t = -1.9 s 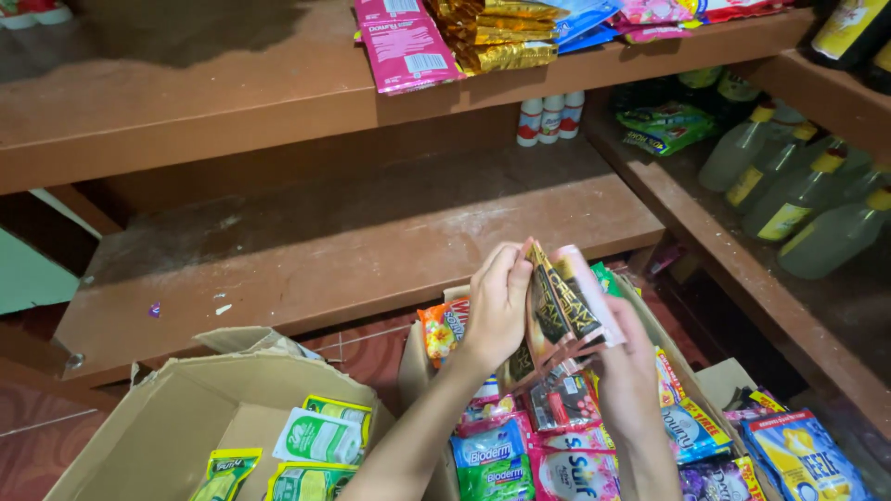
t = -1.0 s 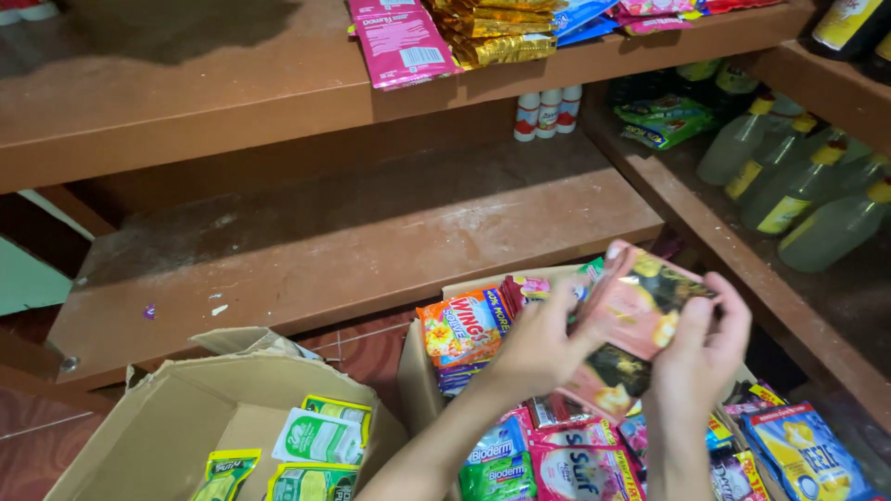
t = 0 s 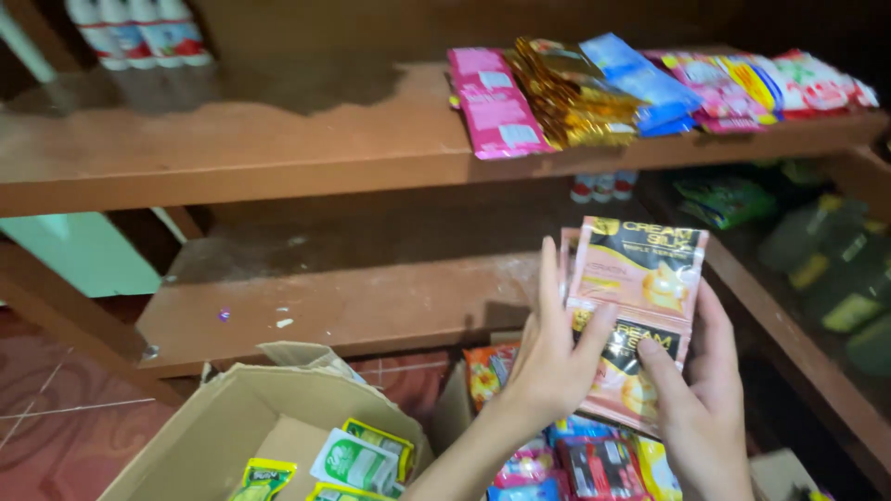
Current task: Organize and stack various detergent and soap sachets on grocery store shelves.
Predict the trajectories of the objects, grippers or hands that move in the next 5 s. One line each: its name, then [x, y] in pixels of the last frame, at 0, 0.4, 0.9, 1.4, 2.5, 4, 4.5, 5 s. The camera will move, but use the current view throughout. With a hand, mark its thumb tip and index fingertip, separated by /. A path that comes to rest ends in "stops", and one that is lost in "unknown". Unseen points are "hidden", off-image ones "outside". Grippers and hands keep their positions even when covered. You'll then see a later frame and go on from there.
pink and black Cream Silk sachet strip: [631, 317] [494, 149] [435, 116] [430, 108] [433, 112] hidden hidden hidden
left hand: [616, 309]/[549, 245] [472, 154]/[462, 95] [436, 98]/[395, 76] [454, 146]/[407, 90] [453, 145]/[388, 77] [507, 490]/[510, 461] outside/[519, 485] [518, 468]/[528, 462]
right hand: [645, 343]/[691, 278] [518, 164]/[534, 110] [458, 145]/[465, 116] [468, 158]/[466, 132] [526, 181]/[507, 138] [560, 498]/[551, 484] [559, 497]/[552, 467] [606, 492]/[600, 475]

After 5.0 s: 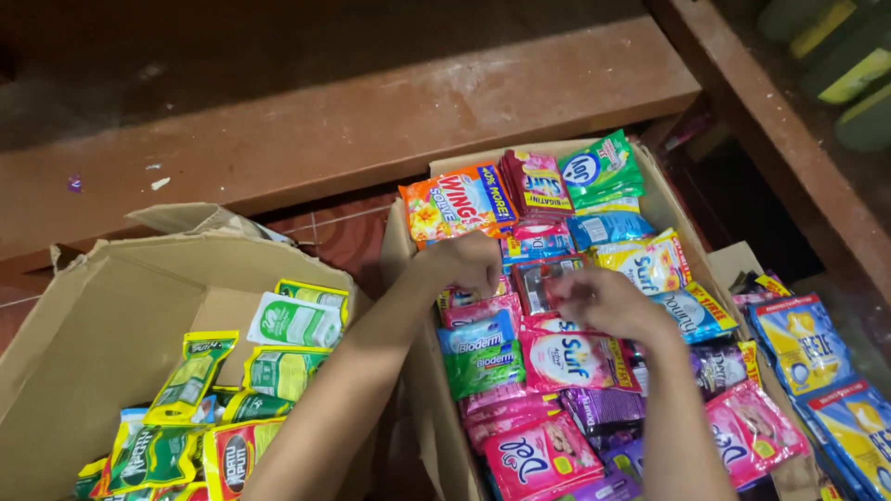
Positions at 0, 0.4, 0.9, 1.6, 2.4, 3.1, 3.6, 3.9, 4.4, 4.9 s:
orange Wings detergent sachet strip: [455, 203] [455, 203] [455, 203] [455, 203] [455, 203] [468, 198] [522, 251] [571, 261] [628, 207] [665, 210]
pink and white Surf sachet: [568, 359] [568, 351] [601, 266] [541, 245] [568, 279] [591, 340] [581, 311] stops
left hand: [482, 295]/[492, 289] [490, 285]/[493, 293] [525, 306]/[528, 284] [537, 223]/[520, 226] [570, 290]/[583, 267] [447, 229]/[468, 204] [566, 326]/[543, 277] [564, 228]/[506, 244] [615, 190]/[627, 171] [659, 153]/[608, 126]
right hand: [566, 304]/[560, 291] [582, 377]/[550, 316] [612, 273]/[630, 261] [589, 270]/[590, 269] [508, 400]/[488, 336] [498, 330]/[498, 310] [544, 254]/[540, 261] [595, 234]/[589, 256] [632, 234]/[654, 170] [665, 219]/[670, 157]

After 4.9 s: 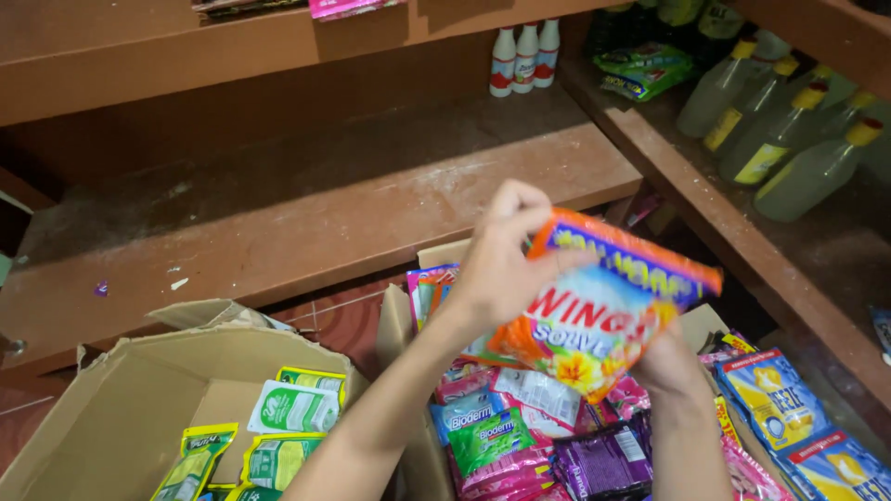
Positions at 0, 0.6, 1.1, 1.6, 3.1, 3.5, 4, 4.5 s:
orange Wings detergent sachet strip: [592, 306] [599, 274] [582, 246] [557, 149] [574, 278] [584, 276] [550, 254] [571, 312]
left hand: [589, 263]/[551, 245] [587, 276]/[598, 277] [555, 244]/[556, 236] [504, 163]/[514, 143] [538, 268]/[521, 263] [571, 278]/[578, 265] [538, 255]/[532, 230] [562, 298]/[526, 279]
right hand: [614, 311]/[613, 261] [628, 269]/[602, 264] [586, 321]/[585, 250] [554, 319]/[555, 314] [577, 321]/[594, 263] [582, 327]/[589, 259] [568, 353]/[578, 330] [632, 297]/[574, 286]

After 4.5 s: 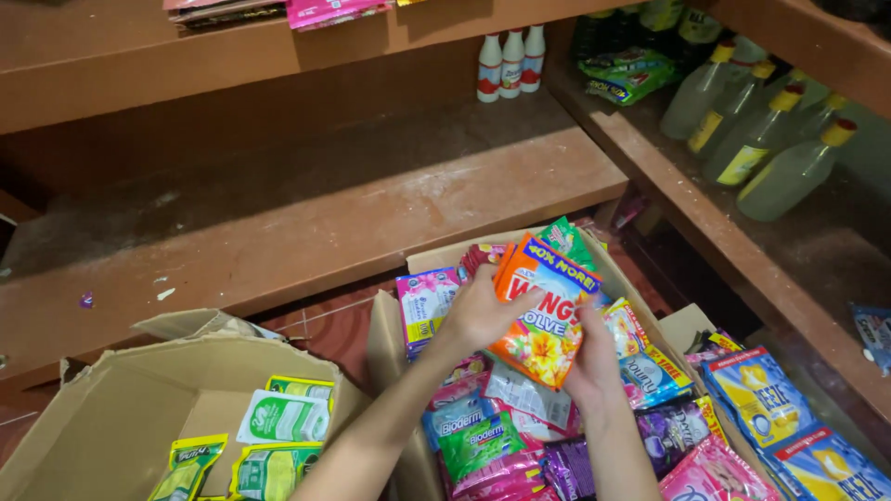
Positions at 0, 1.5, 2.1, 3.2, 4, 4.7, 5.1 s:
orange Wings detergent sachet strip: [543, 310] outside outside outside stops
pink and white Head & Shoulders sachet strip: [427, 305] [427, 305] [427, 305] [427, 305] [402, 321] [464, 330] [515, 334]
left hand: [537, 296]/[503, 279] [13, 44]/outside outside [257, 86]/[205, 4] [443, 359]/[441, 331] [524, 394]/[509, 382] [489, 292]/[476, 304]
right hand: [605, 293]/[550, 284] [69, 22]/outside outside [356, 171]/[323, 117] [590, 321]/[583, 313] [502, 345]/[504, 369] [543, 331]/[544, 304]

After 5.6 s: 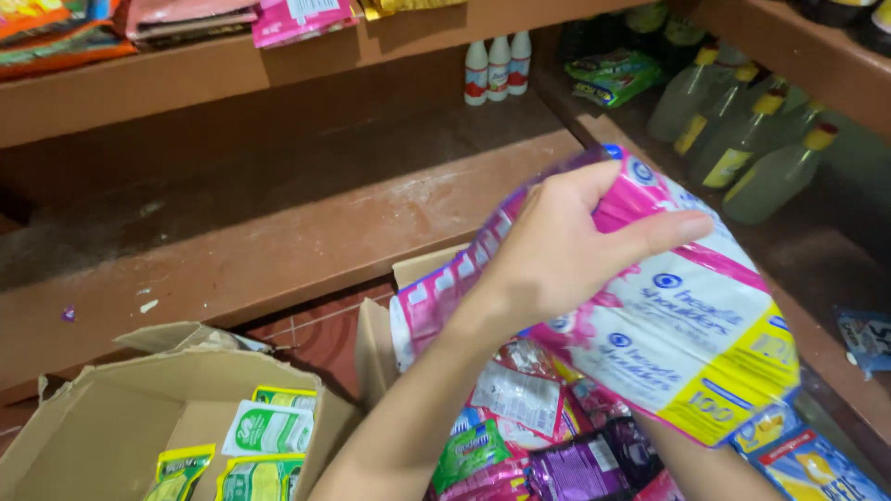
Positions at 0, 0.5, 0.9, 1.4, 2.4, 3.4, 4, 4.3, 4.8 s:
pink and white Head & Shoulders sachet strip: [661, 313] [581, 291] [568, 269] [559, 267] [575, 243] [516, 242] [558, 278] [544, 298] [527, 348]
left hand: [690, 230]/[672, 225] [577, 247]/[535, 221] [550, 212]/[491, 194] [537, 211]/[535, 203] [528, 195]/[522, 142] [327, 190]/[389, 200] [488, 221]/[503, 247] [481, 229]/[511, 249] [518, 283]/[550, 287]
right hand: [607, 291]/[574, 271] [730, 191]/[662, 170] [619, 246]/[616, 233] [640, 237]/[610, 214] [631, 241]/[605, 220] [658, 249]/[644, 216] [600, 258]/[585, 232] [582, 283]/[557, 266] [542, 316]/[532, 279]

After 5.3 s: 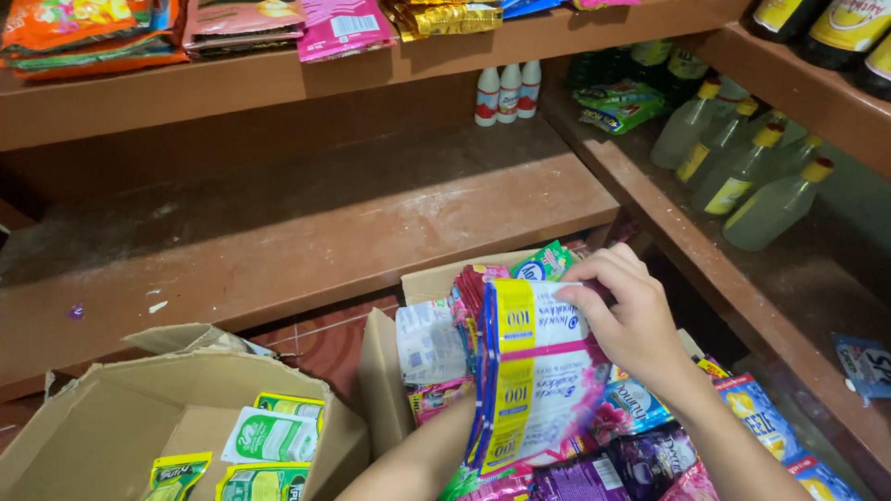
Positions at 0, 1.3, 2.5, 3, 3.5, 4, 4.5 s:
pink and white Head & Shoulders sachet strip: [537, 369] [547, 275] outside outside outside outside outside
left hand: [508, 298]/[545, 304] [506, 247]/[508, 240] outside outside outside outside [177, 161]/[123, 87]
right hand: [564, 292]/[570, 286] [596, 261]/[596, 242] outside [21, 158]/outside [9, 117]/outside [56, 124]/[36, 95] [238, 215]/[183, 172]

